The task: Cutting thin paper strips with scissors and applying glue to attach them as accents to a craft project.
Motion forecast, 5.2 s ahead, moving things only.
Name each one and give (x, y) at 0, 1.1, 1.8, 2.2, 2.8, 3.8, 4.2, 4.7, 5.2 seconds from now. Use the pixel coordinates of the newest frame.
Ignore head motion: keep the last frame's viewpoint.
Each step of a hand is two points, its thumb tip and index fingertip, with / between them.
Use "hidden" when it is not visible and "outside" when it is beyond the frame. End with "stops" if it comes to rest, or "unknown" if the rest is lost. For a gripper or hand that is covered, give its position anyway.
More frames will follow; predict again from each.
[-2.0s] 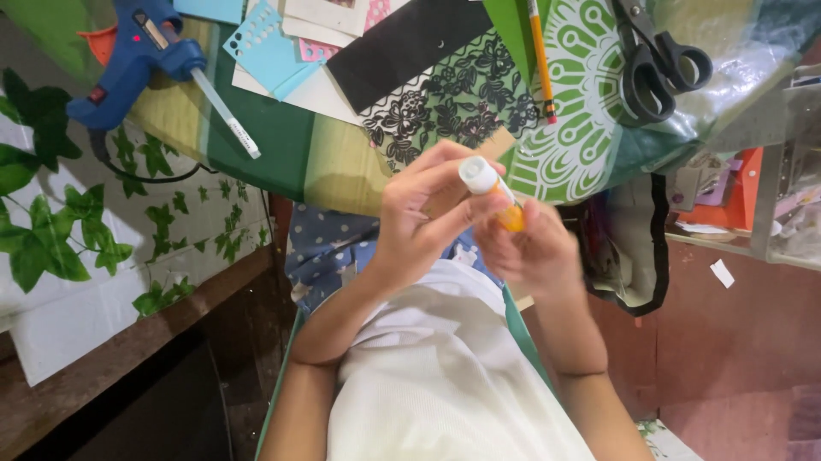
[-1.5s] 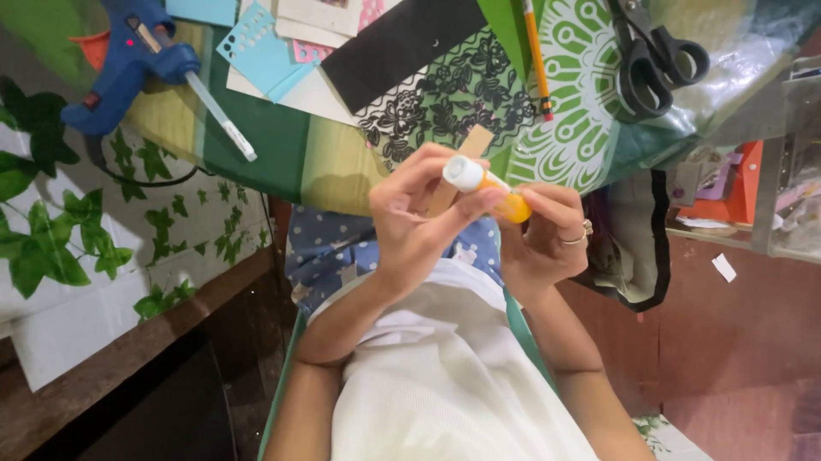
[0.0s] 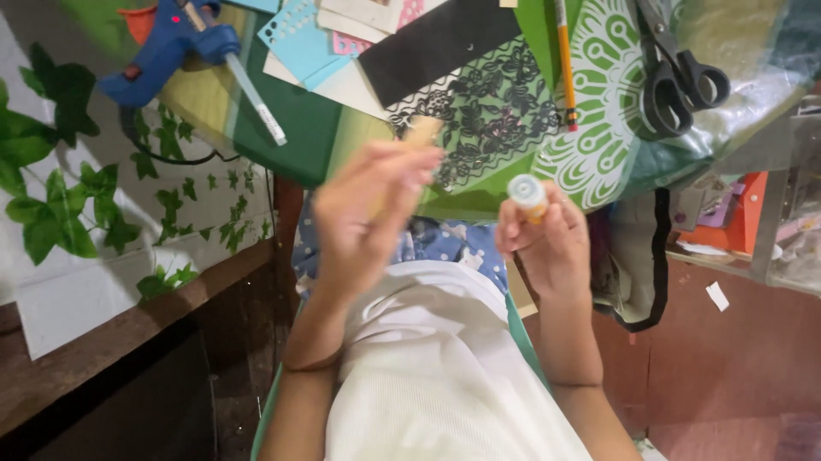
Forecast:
glue stick with yellow base: (530, 200) (532, 187) (532, 185) (534, 187) (532, 186) (537, 187) (567, 203) (601, 229) (576, 231)
long tan paper strip: (408, 154) (157, 124) (159, 129) (167, 140) (171, 144) (253, 171) (411, 194) (447, 199) (477, 211)
blue hot glue gun: (169, 38) (175, 48) (180, 45) (186, 46) (185, 43) (192, 39) stops
left hand: (417, 177)/(437, 163) (182, 78)/(147, 68) (196, 68)/(143, 50) (204, 90)/(156, 73) (193, 95)/(170, 91) (254, 179)/(291, 168) (439, 188)/(455, 174) (468, 197)/(487, 176) (484, 222)/(494, 193)
right hand: (551, 210)/(523, 202) (553, 195)/(530, 194) (553, 195)/(530, 194) (555, 196)/(532, 194) (556, 194)/(528, 191) (556, 200)/(532, 190) (596, 214)/(577, 186) (613, 263)/(644, 221) (584, 263)/(616, 230)

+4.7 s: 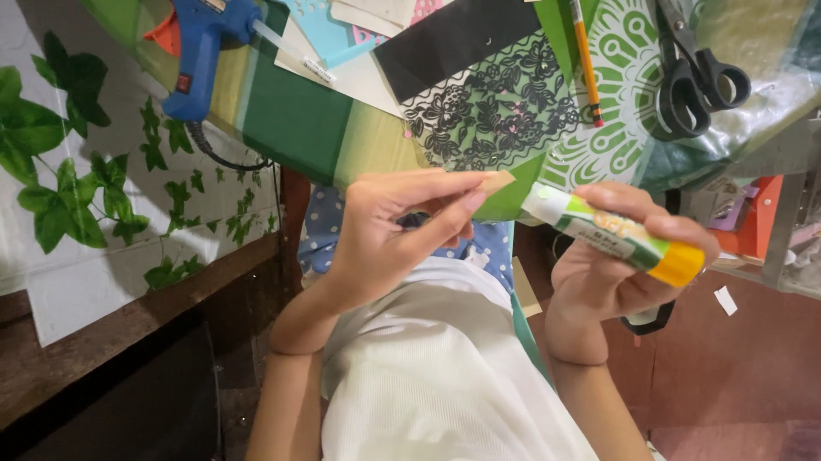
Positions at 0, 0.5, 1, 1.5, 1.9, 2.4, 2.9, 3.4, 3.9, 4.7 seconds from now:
glue stick with yellow base: (612, 234) (586, 236) (594, 242) (598, 242) (600, 243) (598, 236) (663, 130) (679, 97) outside outside
long tan paper strip: (455, 201) (486, 214) (491, 214) (495, 217) (499, 217) (438, 264) (451, 229) (434, 174) outside outside
left hand: (477, 199)/(496, 179) (493, 225)/(503, 196) (495, 219)/(508, 206) (495, 224)/(510, 212) (498, 223)/(513, 214) (495, 219)/(509, 209) (478, 199)/(491, 184) (467, 135)/(477, 120) outside outside
right hand: (624, 270)/(657, 228) (593, 270)/(628, 237) (600, 274)/(637, 241) (606, 273)/(639, 237) (610, 276)/(640, 238) (605, 258)/(638, 231) (647, 150)/(694, 151) (685, 121)/(686, 84) outside outside

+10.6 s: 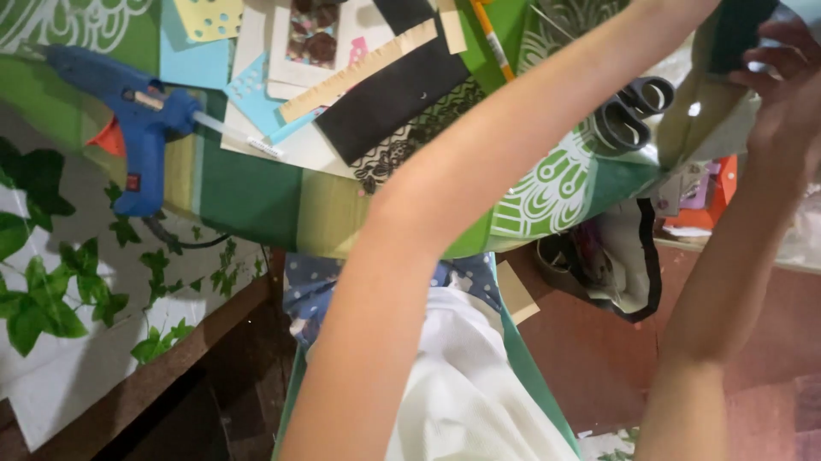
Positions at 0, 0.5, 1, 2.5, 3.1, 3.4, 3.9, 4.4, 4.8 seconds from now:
black-handled scissors: (622, 109) (622, 109) (622, 109) hidden (640, 284) (581, 329) (595, 286) (646, 241) (569, 285)
large light blue paper sheet: (744, 32) (731, 49) (711, 76) (600, 58) (682, 142) (609, 179) (637, 150) (631, 85) (583, 88)

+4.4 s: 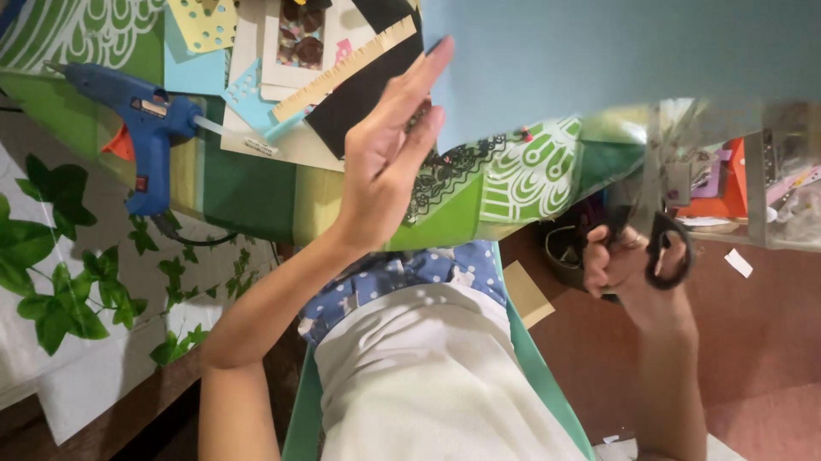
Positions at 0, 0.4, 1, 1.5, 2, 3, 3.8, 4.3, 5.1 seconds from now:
black-handled scissors: (648, 224) (573, 275) (491, 258) (482, 248) (482, 244) (483, 244) (481, 236) (477, 243) (491, 237)
large light blue paper sheet: (603, 58) (559, 67) (567, 83) (569, 88) (571, 88) (566, 86) (570, 93) (566, 99) (581, 98)
left hand: (441, 116)/(443, 52) (443, 123)/(440, 65) (459, 162)/(458, 94) (463, 178)/(468, 100) (462, 177)/(467, 102) (460, 176)/(458, 93) (466, 188)/(454, 90) (446, 140)/(440, 173) (467, 165)/(462, 185)
right hand: (687, 248)/(609, 242) (592, 316)/(556, 295) (504, 298)/(474, 287) (479, 274)/(467, 276) (495, 279)/(471, 277) (497, 280)/(472, 279) (483, 268)/(475, 275) (477, 272)/(470, 274) (484, 264)/(478, 270)

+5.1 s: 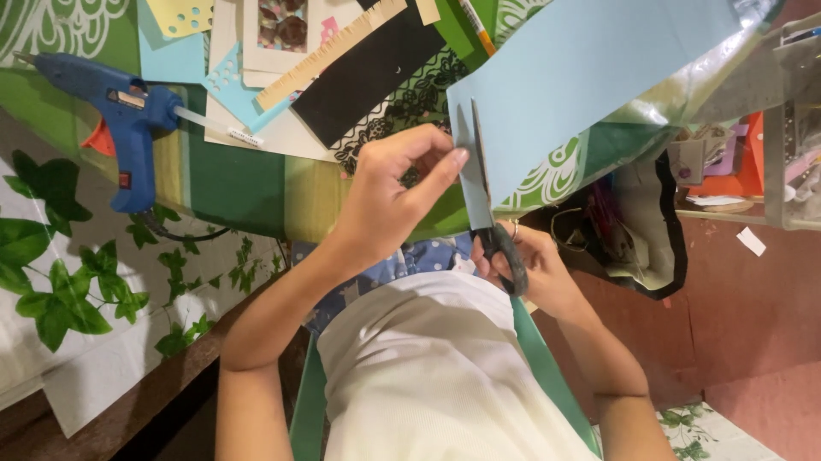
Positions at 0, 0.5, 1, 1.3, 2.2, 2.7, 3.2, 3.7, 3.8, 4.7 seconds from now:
black-handled scissors: (494, 224) (497, 224) (502, 215) (639, 168) hidden hidden (623, 95) (589, 93) (590, 97) (477, 238)
large light blue paper sheet: (590, 74) (596, 77) (569, 84) (569, 84) (623, 45) hidden hidden hidden hidden hidden
thin light blue paper strip: hidden (471, 169) (437, 161) (383, 156) (335, 142) (351, 118) (393, 148) (425, 139) (424, 132) (349, 196)
left hand: (464, 153)/(460, 174) (454, 133)/(450, 167) (421, 129)/(430, 153) (367, 123)/(379, 132) (336, 116)/(345, 94) (354, 130)/(356, 114) (387, 153)/(403, 165) (385, 202)/(384, 176) (414, 192)/(409, 161) (407, 183)/(410, 188)
right hand: (485, 256)/(480, 261) (483, 250)/(483, 261) (505, 257)/(495, 259) (595, 201)/(593, 196) outside unknown

